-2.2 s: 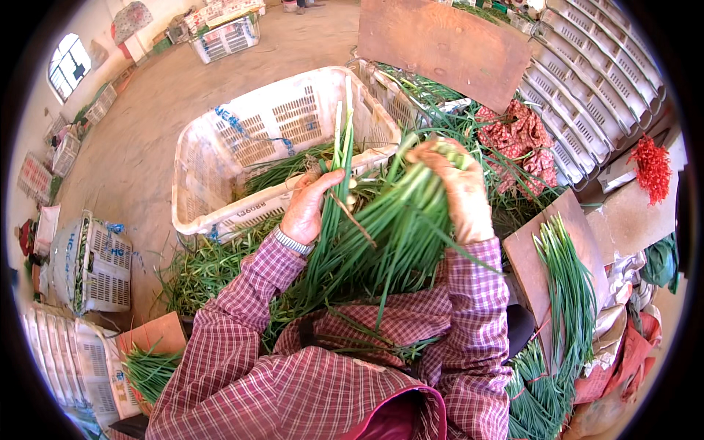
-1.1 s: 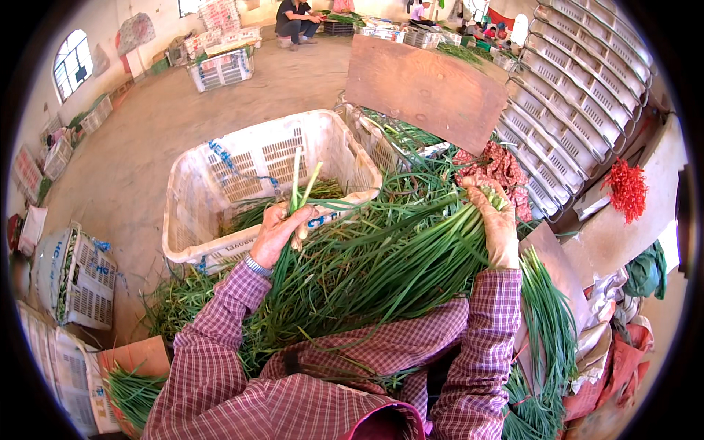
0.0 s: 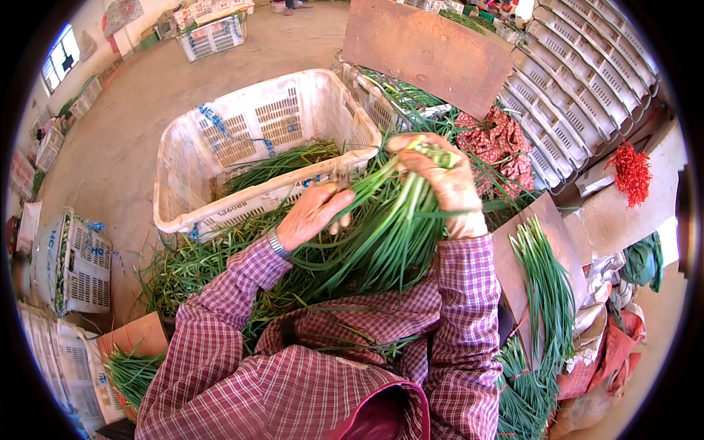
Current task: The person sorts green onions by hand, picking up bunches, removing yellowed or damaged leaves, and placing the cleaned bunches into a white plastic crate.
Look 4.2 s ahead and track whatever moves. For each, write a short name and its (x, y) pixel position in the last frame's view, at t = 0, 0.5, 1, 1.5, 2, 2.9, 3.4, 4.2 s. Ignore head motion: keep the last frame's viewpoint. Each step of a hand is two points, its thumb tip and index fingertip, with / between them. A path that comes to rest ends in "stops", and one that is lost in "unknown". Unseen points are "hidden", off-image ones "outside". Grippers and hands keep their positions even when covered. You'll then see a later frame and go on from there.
large bunch of green onions: (398, 225) (426, 249) (419, 247) (424, 247) (413, 249) (406, 245) (406, 236) (381, 237)
left hand: (349, 195)/(346, 214) (303, 211)/(303, 205) (421, 184)/(431, 200) (427, 200)/(438, 214) (407, 191)/(408, 196) (407, 221)/(407, 207) (396, 187)/(397, 186) (401, 110)/(401, 121)
right hand: (402, 161)/(403, 143) (479, 208)/(472, 188) (459, 197)/(452, 181) (458, 211)/(449, 191) (449, 218)/(444, 196) (458, 184)/(459, 164) (454, 189)/(456, 172) (406, 198)/(422, 144)

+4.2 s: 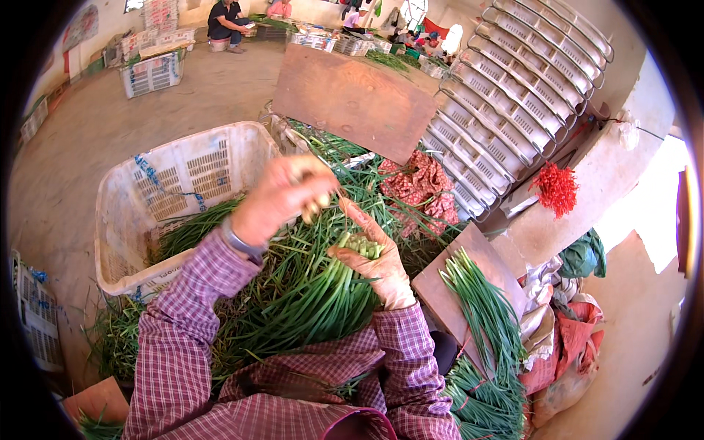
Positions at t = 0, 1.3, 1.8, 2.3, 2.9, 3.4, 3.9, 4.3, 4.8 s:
large bunch of green onions: (321, 295) (328, 298) (300, 229) (319, 232) (333, 220) (306, 169) (312, 162) (321, 185) (318, 198)
left hand: (332, 182)/(332, 192) (361, 269)/(366, 249) (320, 159)/(324, 146) (352, 147)/(352, 141) (360, 129)/(365, 132) (309, 35)/(312, 35) (345, 56)/(340, 53) (367, 89)/(360, 83) (364, 101)/(356, 94)
right hand: (340, 258)/(351, 207) (335, 231)/(327, 205) (322, 205)/(352, 166) (357, 169)/(364, 166) (408, 143)/(399, 137) (369, 281)/(368, 281) (318, 217)/(339, 214) (339, 187)/(343, 191) (322, 186)/(333, 188)

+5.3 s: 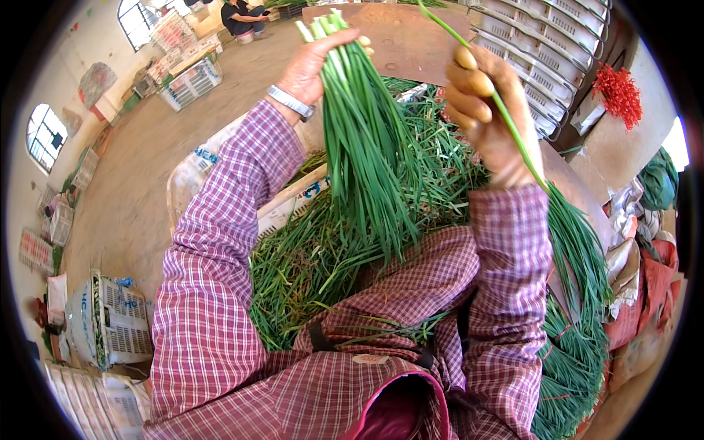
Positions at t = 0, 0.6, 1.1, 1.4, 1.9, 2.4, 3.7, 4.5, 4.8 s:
large bunch of green onions: (363, 132) (312, 115) (266, 122) (307, 131) (349, 151) (314, 139) (316, 142) (382, 125) (414, 267)
single green onion stalk: hidden hidden (360, 219) (454, 104) (376, 85) hidden hidden hidden hidden
left hand: (351, 33)/(359, 35) outside outside (271, 16)/(283, 16) (336, 40)/(354, 31) (251, 23)/(264, 20) (251, 34)/(263, 28) (419, 135)/(426, 114) (475, 347)/(474, 341)
right hand: (472, 56)/(453, 66) (374, 242)/(367, 239) (380, 215)/(383, 216) (459, 113)/(459, 107) (385, 85)/(390, 82) (452, 169)/(456, 157) (373, 148)/(388, 127) (466, 219)/(468, 212) (474, 261)/(478, 234)

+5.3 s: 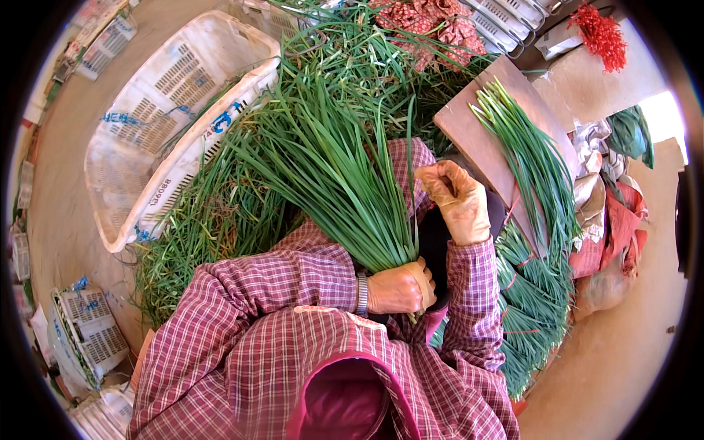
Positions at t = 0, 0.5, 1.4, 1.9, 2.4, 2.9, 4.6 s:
large bunch of green onions: (352, 198) (352, 197) (353, 196) (350, 198) (348, 199) (350, 201) (342, 184)
left hand: (417, 293)/(421, 286) (419, 296)/(425, 290) (414, 291)/(418, 285) (424, 297)/(426, 291) (427, 294)/(427, 291) (424, 290)/(430, 287) (432, 300)/(455, 288)
right hand: (428, 178)/(426, 176) (387, 161)/(396, 160) (396, 140)/(396, 141) (415, 127)/(409, 127) (418, 162)/(403, 163) (402, 213)/(402, 199) (365, 190)/(369, 176)

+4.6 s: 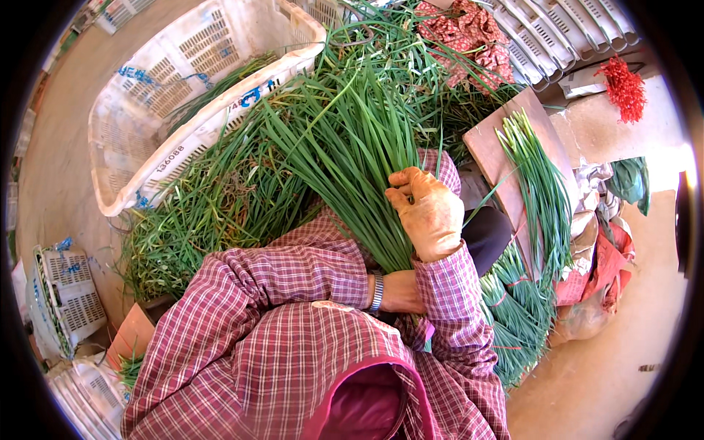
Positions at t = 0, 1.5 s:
large bunch of green onions: (363, 181) (310, 38)
left hand: (434, 307)/(457, 298) outside
right hand: (395, 192)/(401, 180) (531, 148)/(517, 130)

